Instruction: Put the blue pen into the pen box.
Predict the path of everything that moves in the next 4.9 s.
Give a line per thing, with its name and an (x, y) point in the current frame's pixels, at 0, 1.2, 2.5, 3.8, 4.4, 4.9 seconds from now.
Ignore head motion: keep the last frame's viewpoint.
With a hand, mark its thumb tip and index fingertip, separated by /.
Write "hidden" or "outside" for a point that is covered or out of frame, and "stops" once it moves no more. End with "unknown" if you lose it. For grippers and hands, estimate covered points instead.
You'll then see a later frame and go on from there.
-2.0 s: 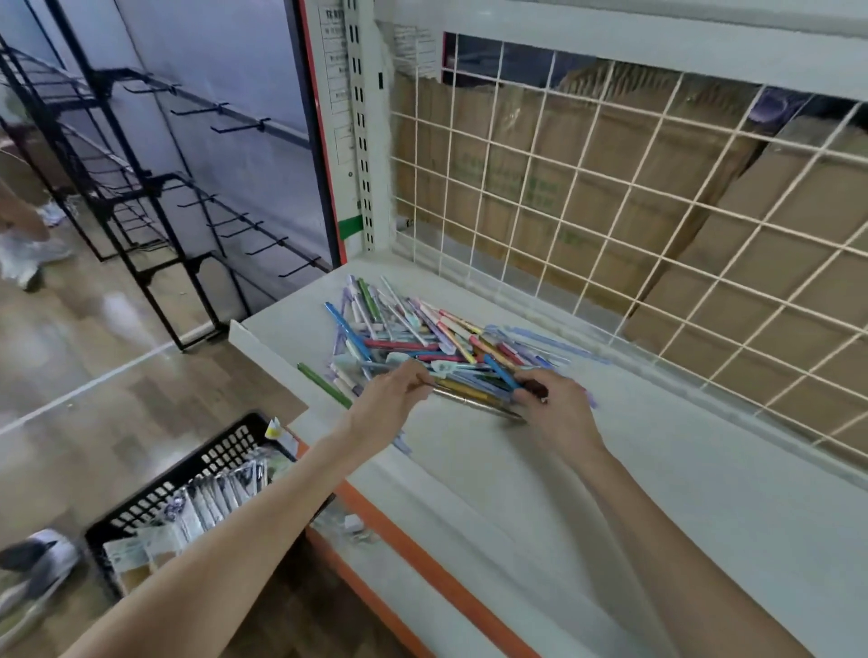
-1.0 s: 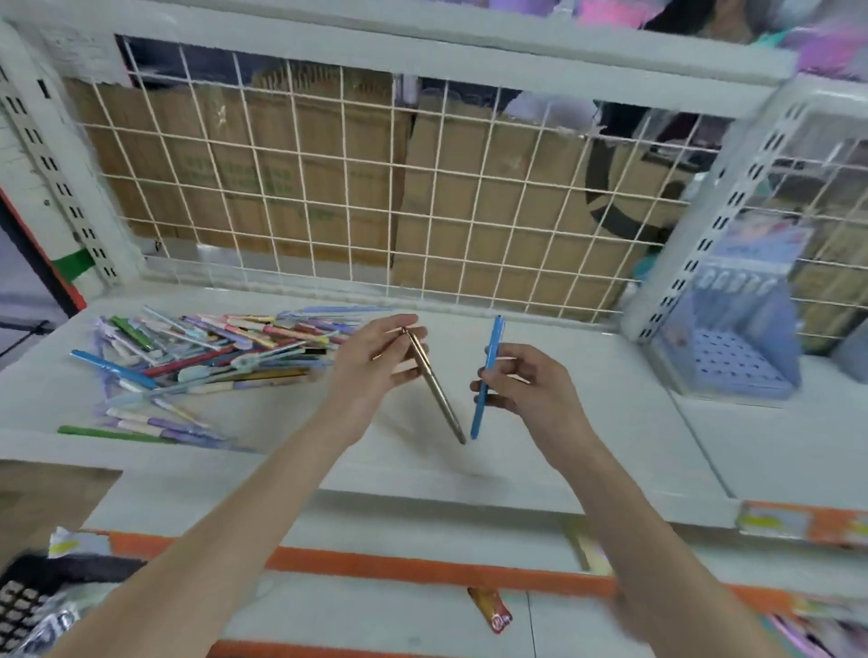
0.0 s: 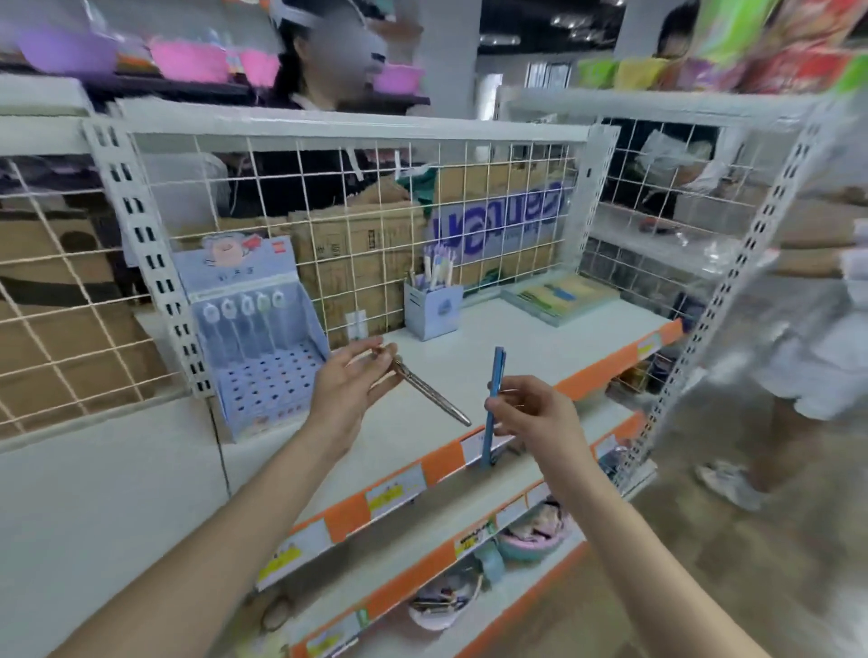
metallic gold pen: (431, 393) (415, 271) hidden hidden hidden hidden
bright blue pen: (492, 406) (498, 273) (592, 271) (575, 288) (571, 293) (572, 295)
left hand: (385, 357)/(384, 344) (424, 251)/(427, 241) (534, 242)/(535, 231) (592, 311)/(580, 307) (589, 308)/(587, 291) (589, 307)/(586, 292)
right hand: (485, 401)/(489, 389) (495, 276)/(497, 269) (582, 274)/(584, 266) (565, 286)/(557, 275) (560, 289)/(549, 281) (560, 291)/(549, 284)

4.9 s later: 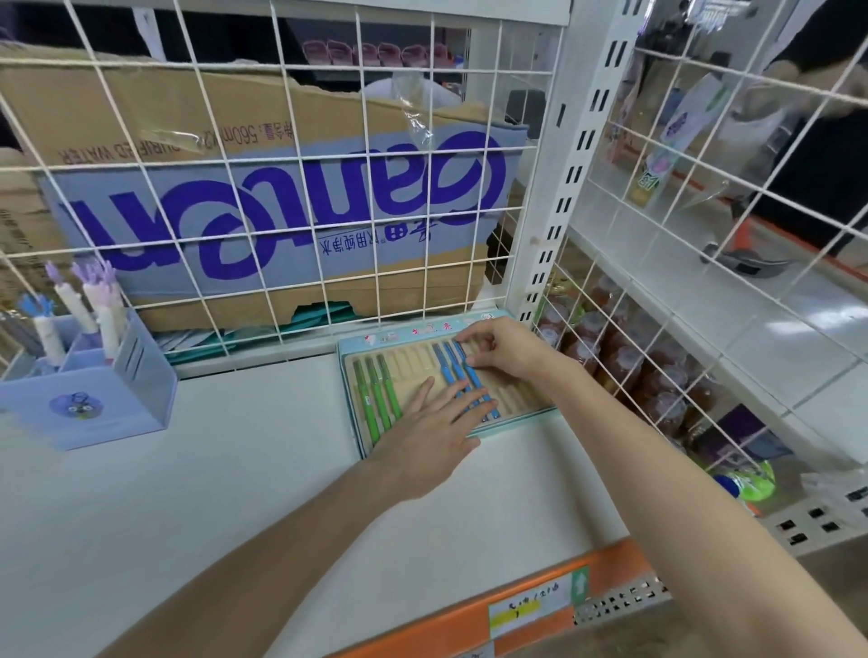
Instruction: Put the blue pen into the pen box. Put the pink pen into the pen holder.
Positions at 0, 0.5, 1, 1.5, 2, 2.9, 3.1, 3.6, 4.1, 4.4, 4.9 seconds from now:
left hand: (480, 428)/(494, 387) (473, 439)/(479, 412) (363, 449)/(388, 409) outside unknown
right hand: (463, 361)/(455, 338) (461, 361)/(454, 338) (444, 350)/(438, 318) outside unknown

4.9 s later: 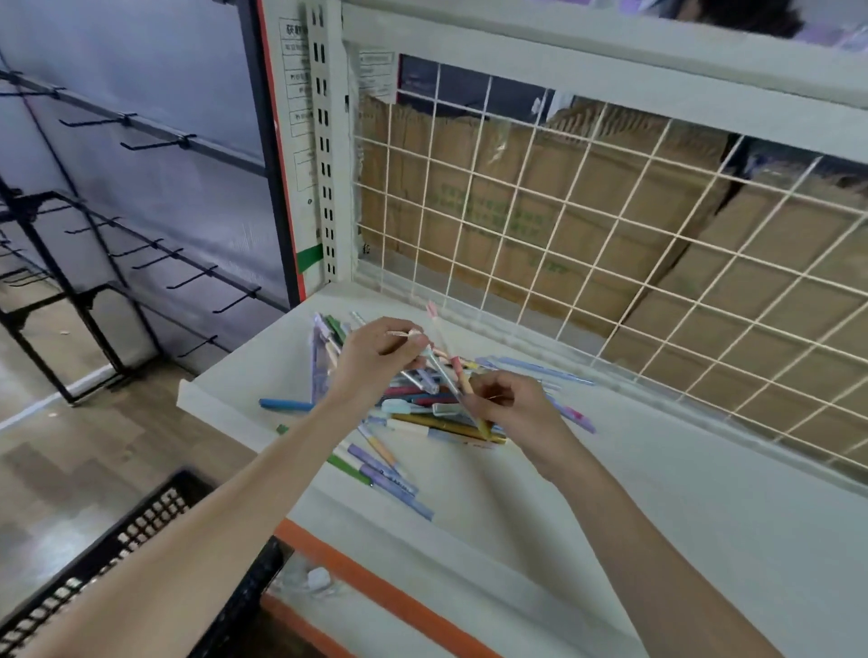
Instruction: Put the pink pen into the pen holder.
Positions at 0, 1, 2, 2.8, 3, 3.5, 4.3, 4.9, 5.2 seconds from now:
pink and white bunny pen: (457, 368) outside outside outside outside outside outside outside outside
light blue round-topped pen: (441, 370) outside outside outside outside outside outside outside outside
left hand: (421, 340)/(421, 335) outside outside outside outside outside outside outside outside
right hand: (460, 400)/(463, 397) outside outside outside outside outside outside outside outside

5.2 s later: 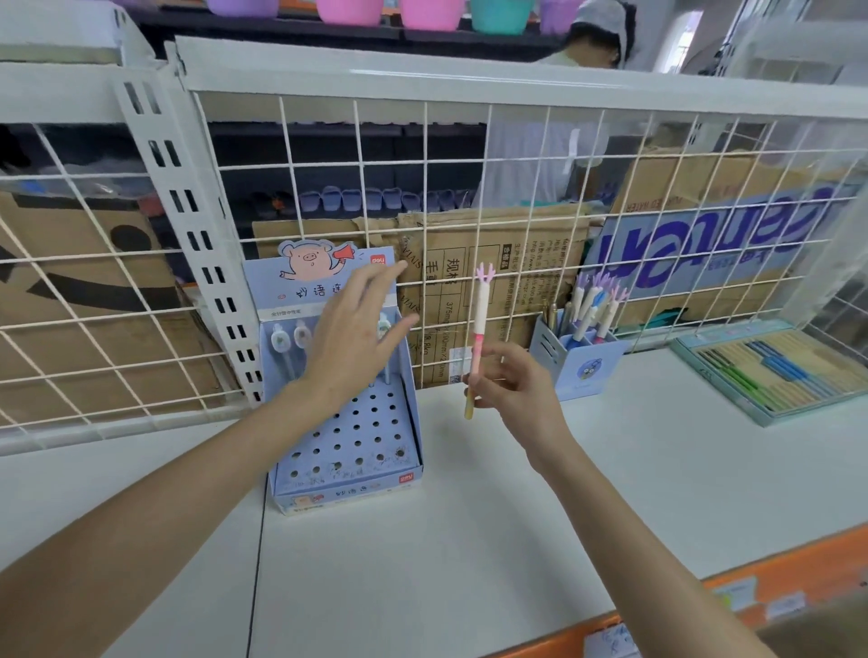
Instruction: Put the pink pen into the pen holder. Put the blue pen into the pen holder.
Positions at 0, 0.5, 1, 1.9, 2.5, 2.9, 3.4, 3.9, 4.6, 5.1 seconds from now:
pink and white bunny pen: (477, 341) (550, 354) (644, 345) (625, 324) (633, 326) hidden hidden hidden hidden hidden
left hand: (415, 316)/(402, 266) (555, 332)/(551, 320) (605, 361)/(596, 306) (567, 372)/(579, 327) (433, 420)/(425, 376) outside outside outside outside outside
right hand: (471, 376)/(472, 355) (555, 367)/(555, 348) (651, 313)/(650, 306) (624, 306)/(627, 309) (500, 394)/(497, 357) (163, 562)/(140, 509) outside outside outside outside

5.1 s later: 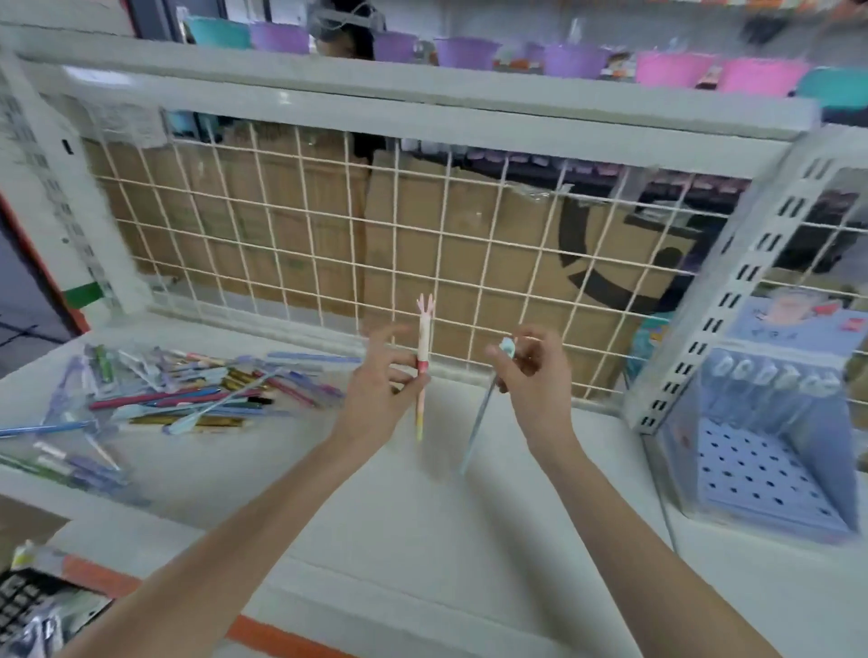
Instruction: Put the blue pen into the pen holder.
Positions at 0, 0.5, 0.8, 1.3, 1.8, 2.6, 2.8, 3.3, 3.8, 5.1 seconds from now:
pink and white bunny pen: (423, 366) (713, 419) (741, 432) (724, 438) (711, 433) (705, 432) (702, 433) (720, 440) outside outside
light blue round-topped pen: (487, 403) (813, 415) (780, 393) (758, 390) (747, 382) (714, 394) (708, 390) (713, 390) (712, 397) (712, 397)
left hand: (430, 376)/(413, 334) (702, 424)/(693, 381) (729, 437)/(719, 391) (712, 443)/(703, 404) (702, 439)/(691, 400) (699, 437)/(684, 399) (697, 440)/(683, 401) (711, 447)/(695, 407) outside/(867, 448) outside
right hand: (488, 347)/(507, 335) (812, 358)/(832, 351) (799, 354)/(821, 347) (768, 351)/(793, 349) (750, 347)/(776, 348) (721, 366)/(727, 362) (728, 381)/(726, 369) (726, 375)/(728, 362) outside outside

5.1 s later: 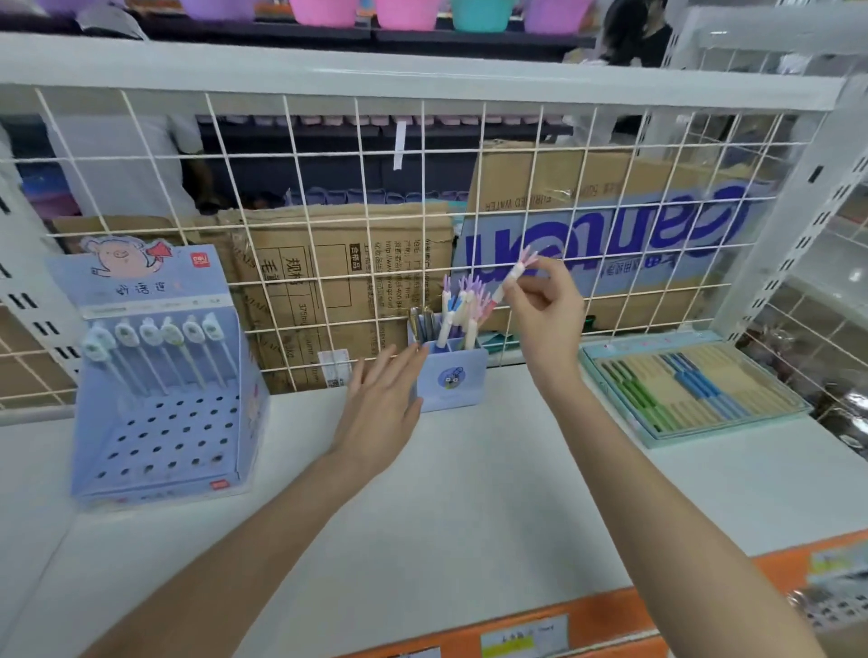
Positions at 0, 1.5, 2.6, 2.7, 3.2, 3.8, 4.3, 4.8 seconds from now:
pink and white bunny pen: (496, 296) (448, 324) hidden hidden hidden hidden hidden hidden
left hand: (418, 394)/(423, 348) (102, 540)/(128, 500) outside outside outside outside outside outside
right hand: (509, 279)/(519, 265) (207, 508)/(176, 474) outside outside outside outside outside outside

